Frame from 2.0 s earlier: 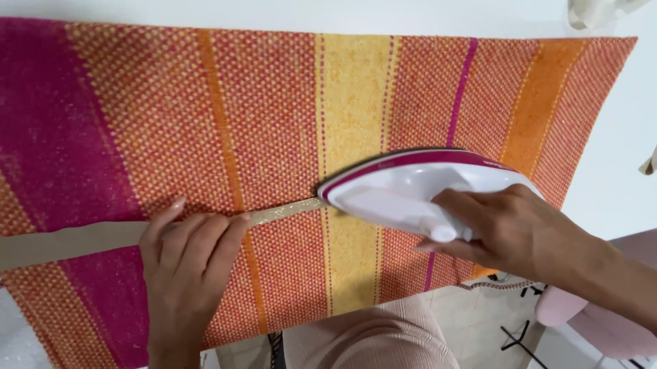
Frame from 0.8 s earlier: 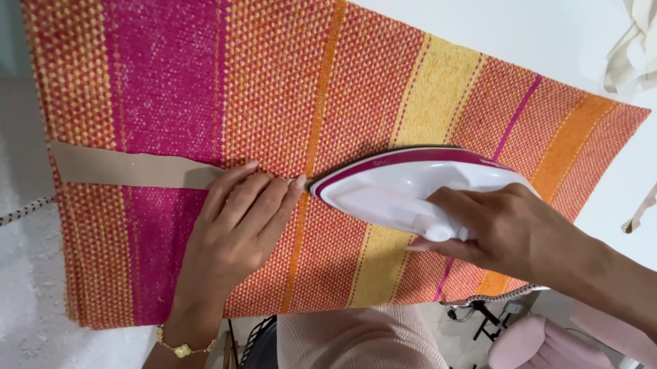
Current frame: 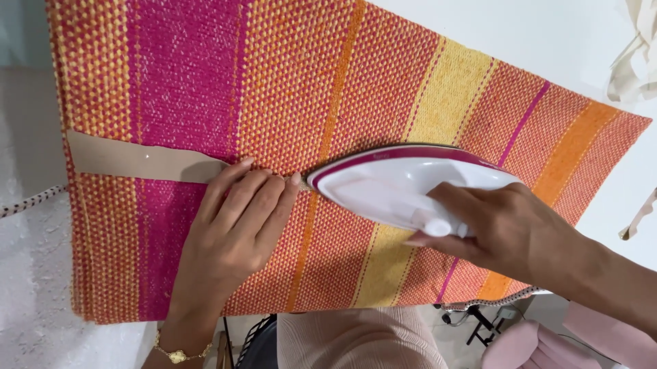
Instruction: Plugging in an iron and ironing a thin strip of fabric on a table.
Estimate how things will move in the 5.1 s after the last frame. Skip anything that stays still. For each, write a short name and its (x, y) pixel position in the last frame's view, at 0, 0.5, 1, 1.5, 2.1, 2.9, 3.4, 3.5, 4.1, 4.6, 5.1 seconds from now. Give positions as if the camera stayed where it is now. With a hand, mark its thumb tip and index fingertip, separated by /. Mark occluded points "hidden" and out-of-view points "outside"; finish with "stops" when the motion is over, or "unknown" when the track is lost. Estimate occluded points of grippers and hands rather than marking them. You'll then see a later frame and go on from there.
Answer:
white and magenta iron: (423, 191) (420, 192) (409, 186) (405, 188) (397, 182) (401, 193) (398, 184) (401, 194) (397, 191) (397, 199) (394, 239)
thin gold and beige fabric strip: (301, 183) (292, 184) (285, 183) (274, 183) (271, 182) (270, 181) (272, 181) (269, 181) (272, 182) (269, 181) (304, 182)
left hand: (288, 189)/(294, 178) (268, 187)/(277, 176) (269, 183)/(270, 173) (258, 186)/(260, 174) (255, 184)/(256, 174) (256, 181)/(256, 175) (255, 182)/(255, 173) (256, 182)/(255, 173) (254, 182)/(256, 173) stops
right hand: (417, 250)/(436, 208) (411, 251)/(427, 209) (401, 246)/(416, 204) (394, 248)/(413, 206) (388, 248)/(407, 201) (388, 252)/(408, 217) (386, 251)/(407, 210) (386, 254)/(412, 217) (386, 252)/(400, 200) (383, 257)/(403, 214) (387, 294)/(403, 261)

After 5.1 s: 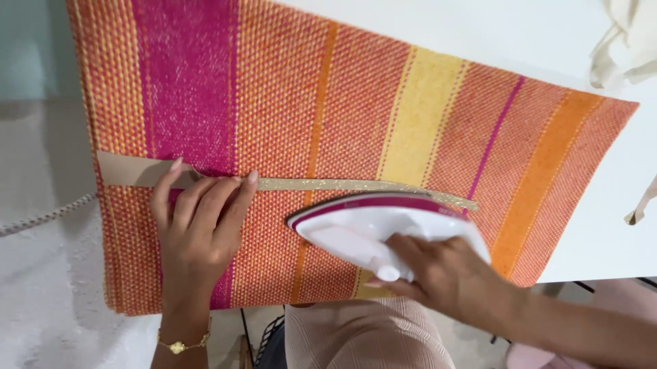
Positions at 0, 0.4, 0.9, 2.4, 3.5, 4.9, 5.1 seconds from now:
white and magenta iron: (390, 234) (377, 244) (375, 244) (447, 246) (494, 189) (466, 185) (457, 184)
thin gold and beige fabric strip: (296, 184) (318, 185) (323, 189) (455, 197) (441, 195) (412, 195) (402, 195)
left hand: (251, 186)/(255, 175) (225, 189)/(250, 174) (222, 196)/(235, 171) (357, 185)/(370, 167) (411, 198)/(414, 198) (381, 198)/(388, 197) (380, 197)/(388, 196)
right hand: (379, 283)/(394, 253) (406, 295)/(406, 264) (435, 208)/(451, 194) (493, 317)/(484, 265) (539, 235)/(536, 211) (511, 233)/(499, 204) (502, 234)/(490, 203)

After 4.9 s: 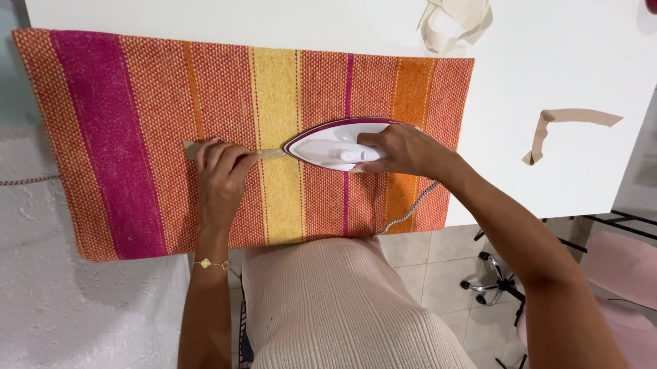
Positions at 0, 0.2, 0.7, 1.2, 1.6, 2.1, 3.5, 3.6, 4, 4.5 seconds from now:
white and magenta iron: (348, 146) (342, 146) (331, 146) (327, 146) (321, 146) (316, 146) (295, 146) (293, 146) (290, 146) (284, 146)
thin gold and beige fabric strip: (277, 153) (263, 155) (243, 157) (234, 160) (216, 162) (200, 165) (332, 167) (329, 170) (321, 170) (309, 177)
left hand: (251, 156)/(258, 156) (249, 156)/(258, 155) (246, 157)/(255, 154) (239, 160)/(248, 155) (235, 158)/(243, 154) (215, 156)/(221, 156) (198, 159)/(210, 154) (195, 159)/(205, 154) (187, 160)/(194, 160) (180, 160)/(191, 159)
right hand: (353, 170)/(356, 153) (347, 172)/(350, 153) (335, 172)/(336, 150) (330, 170)/(329, 148) (324, 171)/(321, 148) (319, 170)/(318, 147) (296, 173)/(290, 145) (294, 174)/(288, 146) (289, 174)/(283, 145) (280, 173)/(278, 147)

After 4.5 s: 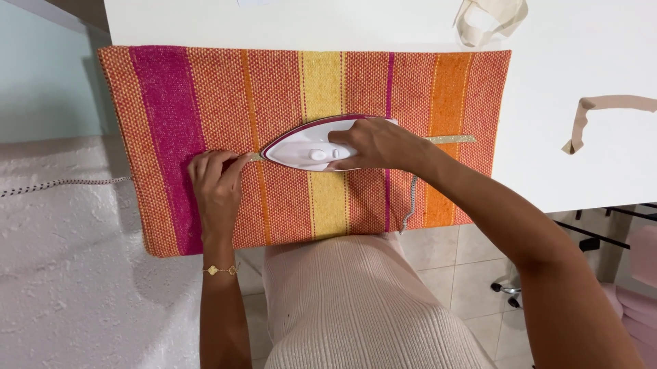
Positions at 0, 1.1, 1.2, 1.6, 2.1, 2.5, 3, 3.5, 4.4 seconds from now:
white and magenta iron: (327, 145) (307, 148) (306, 148) (298, 151) (293, 152) (288, 154) (286, 155) (285, 157) (280, 152)
thin gold and beige fabric strip: (435, 139) (387, 172) stops
left hand: (240, 158)/(250, 157) (204, 174)/(207, 161) (203, 175)/(205, 162) (189, 183)/(198, 174) (194, 198)/(209, 206) (195, 198)/(212, 208) (198, 195)/(213, 206) stops
right hand: (331, 168)/(326, 144) (308, 172)/(308, 149) (305, 173)/(305, 150) (295, 174)/(298, 151) (290, 176)/(294, 150) (285, 176)/(291, 150) (283, 176)/(287, 150) (277, 178)/(281, 154) (270, 162)/(288, 149)

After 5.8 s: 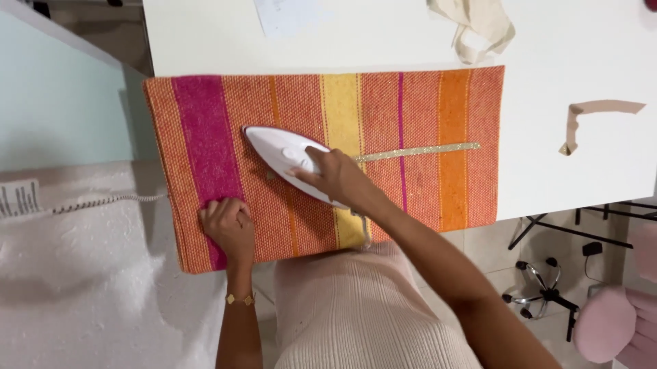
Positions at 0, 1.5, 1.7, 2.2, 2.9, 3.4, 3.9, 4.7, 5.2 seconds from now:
white and magenta iron: (299, 167) (293, 167) (302, 171) (290, 164) (294, 167) (293, 166) (303, 169) (310, 165) (318, 170)
left hand: (230, 205)/(246, 216) (231, 204)/(249, 215) (230, 205)/(248, 214) (228, 206)/(248, 214) (229, 206)/(249, 214) (229, 205)/(249, 214) (244, 205)/(255, 182) (259, 197)/(272, 180) (257, 197)/(272, 178)
right hand: (293, 176)/(307, 167) (284, 172)/(296, 163) (293, 179)/(304, 169) (284, 173)/(297, 164) (286, 174)/(300, 164) (288, 173)/(299, 166) (296, 177)/(308, 168) (304, 174)/(318, 167) (310, 175)/(323, 169)

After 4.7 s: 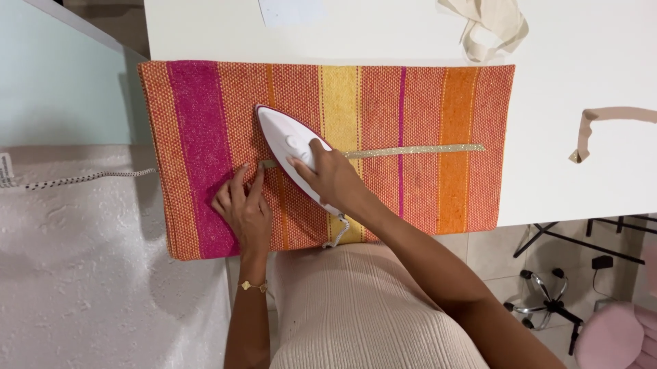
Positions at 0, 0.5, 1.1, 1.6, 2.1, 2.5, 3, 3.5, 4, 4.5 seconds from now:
white and magenta iron: (301, 156) (309, 161) (316, 156) (329, 160) (327, 153) (335, 152) (348, 158) (350, 151) (359, 154) (363, 151)
right hand: (293, 164)/(309, 159) (299, 165)/(315, 160) (308, 162)/(322, 159) (318, 163)/(333, 162) (321, 157)/(335, 156) (326, 156)/(340, 156) (338, 157)/(350, 160) (341, 152)/(355, 156) (350, 155)/(362, 159) (356, 151)/(367, 155)

